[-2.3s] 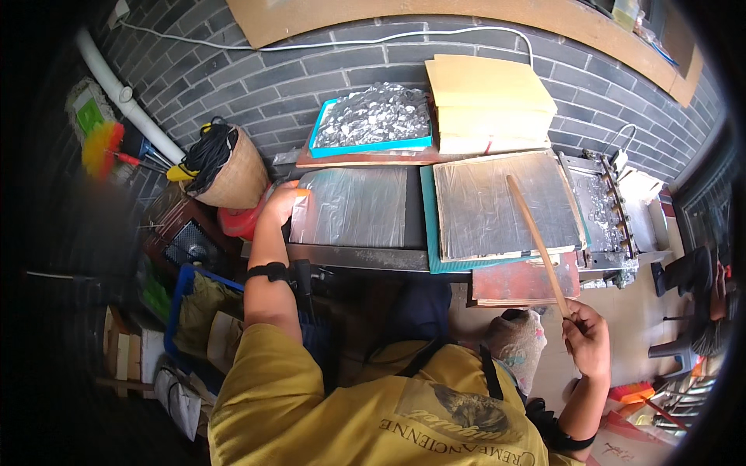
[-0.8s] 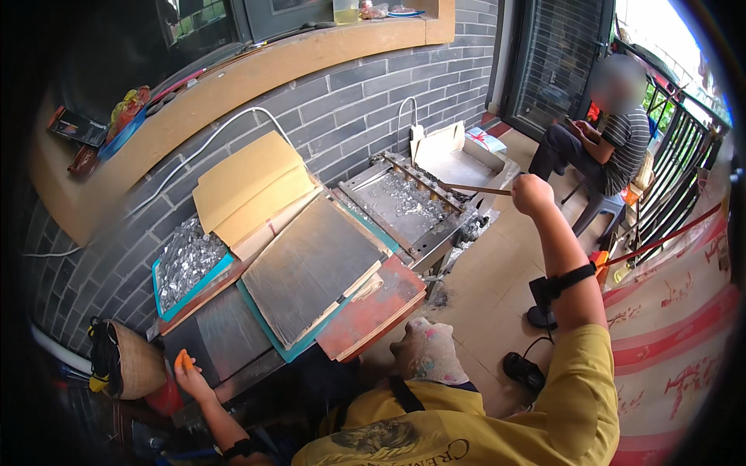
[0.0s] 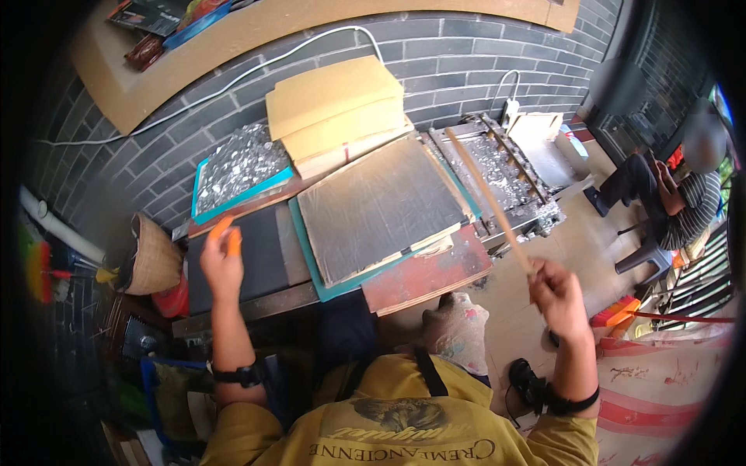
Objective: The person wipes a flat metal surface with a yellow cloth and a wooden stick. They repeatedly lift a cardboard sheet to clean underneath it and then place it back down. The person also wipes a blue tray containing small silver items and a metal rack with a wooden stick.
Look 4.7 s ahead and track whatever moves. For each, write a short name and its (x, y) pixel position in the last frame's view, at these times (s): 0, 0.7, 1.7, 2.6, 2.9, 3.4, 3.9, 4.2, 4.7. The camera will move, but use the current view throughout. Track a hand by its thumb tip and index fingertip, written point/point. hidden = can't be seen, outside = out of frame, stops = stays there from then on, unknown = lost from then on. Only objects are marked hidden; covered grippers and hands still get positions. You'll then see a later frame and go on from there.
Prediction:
wooden stick: (490, 200) (492, 256) (470, 289) (501, 256) (509, 279) (499, 287) (503, 255) (462, 232) (467, 242)
silver foil sheet: (379, 210) (379, 210) (379, 210) (379, 210) (379, 210) (373, 202) (399, 205) (398, 204) (388, 209)
left hand: (235, 233)/(229, 220) (442, 245)/(436, 213) (419, 241)/(415, 207) (439, 233)/(433, 197) (441, 240)/(432, 205) (437, 214)/(431, 179) (394, 182)/(381, 142) (398, 182)/(385, 144) (389, 146)/(383, 123)
right hand: (532, 277)/(527, 275) (532, 338)/(529, 320) (504, 359)/(499, 343) (531, 342)/(528, 325) (557, 362)/(550, 345) (552, 362)/(547, 343) (549, 336)/(542, 321) (506, 301)/(497, 287) (479, 266)/(472, 253)

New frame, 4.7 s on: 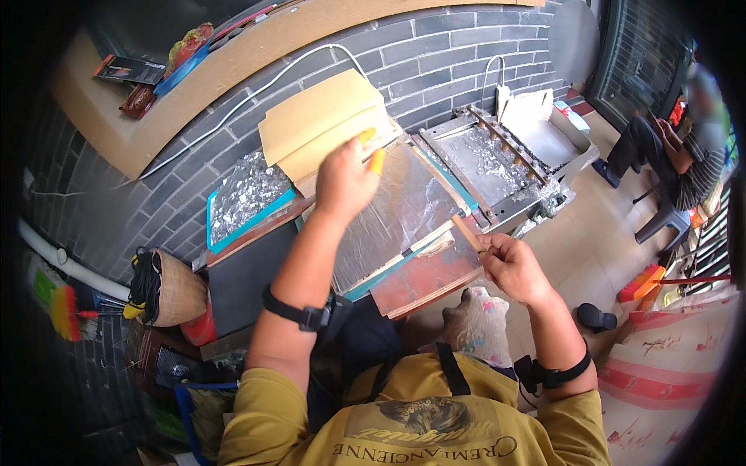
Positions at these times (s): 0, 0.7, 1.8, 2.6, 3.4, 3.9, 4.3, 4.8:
wooden stick: (469, 235) (476, 241) (473, 240) (433, 267) (433, 246) (416, 245) (423, 243) (453, 244)
silver foil sheet: hidden hidden hidden (382, 200) (274, 265) (272, 275) (272, 276) (282, 269)
yellow paper sheet: (319, 114) (348, 124) (380, 210) (365, 245) hidden hidden hidden hidden
left hand: (376, 154)/(367, 134) (316, 153)/(320, 135) (391, 249)/(390, 225) (366, 186)/(367, 182) (220, 266)/(220, 253) (229, 280)/(230, 271) (225, 281)/(225, 274) (243, 275)/(248, 273)
right hand: (483, 258)/(475, 246) (493, 267)/(485, 256) (494, 272)/(487, 259) (511, 324)/(497, 310) (501, 304)/(491, 292) (492, 298)/(475, 285) (500, 297)/(484, 285) (519, 311)/(511, 293)

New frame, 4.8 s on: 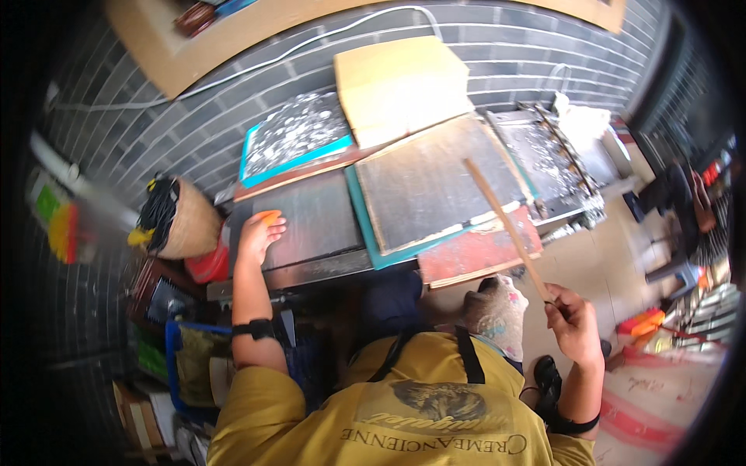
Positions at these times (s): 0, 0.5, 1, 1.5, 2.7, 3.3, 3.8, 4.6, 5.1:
wooden stick: (507, 228) (534, 240) (558, 259) (541, 275) (552, 251) (526, 223) (528, 222) (527, 217) (528, 224)
silver foil sheet: (437, 184) (437, 184) (437, 184) (437, 184) (429, 172) (459, 184) (444, 181) stops
left hand: (275, 213)/(280, 212) (467, 208)/(460, 176) unknown
right hand: (552, 308)/(548, 290) (566, 327)/(565, 308) (593, 344)/(591, 327) (587, 355)/(583, 338) (591, 336)/(587, 318) (566, 297)/(561, 279) (544, 256)/(535, 241) (534, 241)/(528, 229) (541, 253)/(533, 239)

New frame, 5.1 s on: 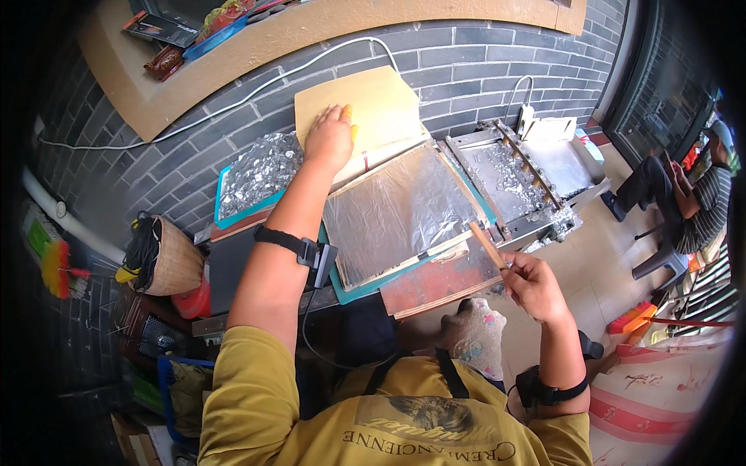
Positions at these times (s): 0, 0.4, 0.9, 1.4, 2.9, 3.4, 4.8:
wooden stick: (488, 247) (484, 250) (489, 249) (489, 250) (458, 257) (418, 261) (400, 257)
yellow paper sheet: (359, 111) (383, 107) (397, 203) (403, 210) hidden hidden hidden
left hand: (345, 121)/(343, 105) (351, 137)/(357, 120) (388, 242)/(392, 221) (401, 251)/(402, 231) (272, 206)/(276, 188) (259, 223)/(260, 208) (283, 217)/(286, 199)
right hand: (504, 274)/(495, 262) (502, 279)/(493, 269) (504, 279)/(495, 268) (505, 279)/(498, 269) (513, 321)/(502, 307) (471, 325)/(461, 307) (444, 323)/(428, 310)

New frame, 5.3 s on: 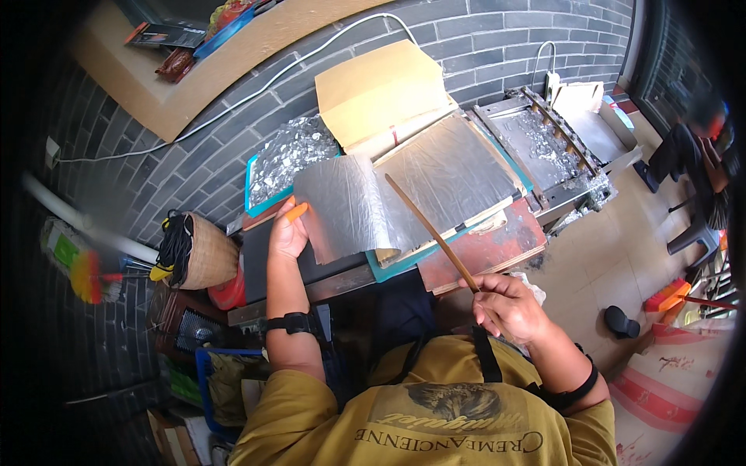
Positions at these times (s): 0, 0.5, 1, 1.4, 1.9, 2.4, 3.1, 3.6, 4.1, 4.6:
wooden stick: (431, 232) (433, 227) (395, 239) (372, 266) (383, 269) (468, 187) (522, 229) (562, 238) (552, 255) (532, 224)
silver foil sheet: (344, 207) (314, 239) (318, 240) (318, 242) (324, 238) (323, 237) (323, 237) (323, 237) hidden hidden
silver foil sheet: (445, 178) (445, 178) (445, 178) (445, 178) (445, 178) (445, 178) (445, 178) (445, 178) (423, 178) (445, 180)
left hand: (300, 205)/(303, 188) (257, 244)/(258, 230) (264, 248)/(266, 239) (266, 251)/(267, 241) (255, 246)/(251, 243) (283, 246)/(288, 247) (466, 209)/(457, 178) (494, 220)/(481, 184) (484, 193)/(463, 156) (435, 158)/(408, 119)
right hand: (482, 297)/(463, 287) (484, 294)/(469, 279) (464, 292)/(454, 273) (444, 298)/(428, 282) (465, 299)/(445, 283) (527, 270)/(516, 248) (567, 316)/(565, 295) (603, 327)/(599, 307) (603, 334)/(597, 316) (582, 301)/(573, 281)

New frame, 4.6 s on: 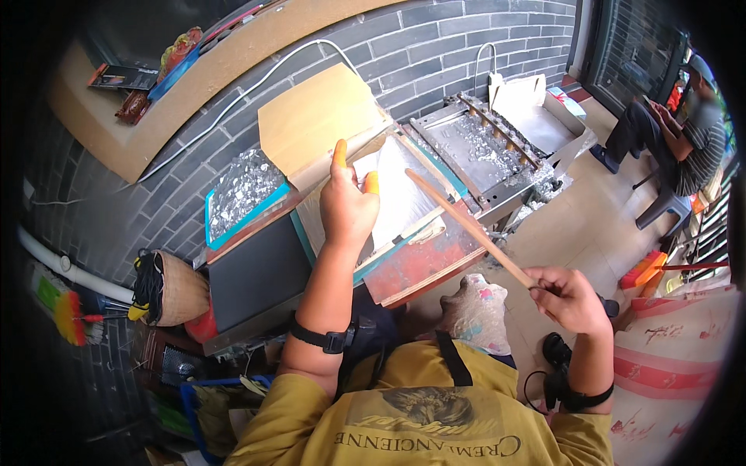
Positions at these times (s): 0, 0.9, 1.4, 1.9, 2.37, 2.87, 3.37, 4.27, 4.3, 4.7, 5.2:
wooden stick: (471, 227) (463, 223) (463, 226) (465, 226) (466, 226) (468, 223) (428, 247) (422, 224) (421, 223) (411, 225) (406, 225)
silver foil sheet: hidden hidden hidden hidden hidden hidden (374, 189) (264, 259) (264, 260) (267, 270) (268, 272)
yellow paper sheet: (319, 116) (318, 109) (337, 107) (369, 196) (371, 197) (372, 199) (372, 199) hidden hidden hidden hidden
left hand: (369, 177)/(339, 143) (309, 127)/(297, 108) (307, 136)/(309, 122) (366, 242)/(368, 218) unknown
right hand: (534, 294)/(522, 276) (479, 246)/(470, 234) (482, 252)/(475, 240) (484, 255)/(476, 248) (487, 254)/(476, 241) (487, 255)/(477, 243) (509, 309)/(493, 291) (490, 285)/(478, 268) (490, 283)/(476, 267) (483, 279)/(467, 265) (478, 279)/(463, 265)

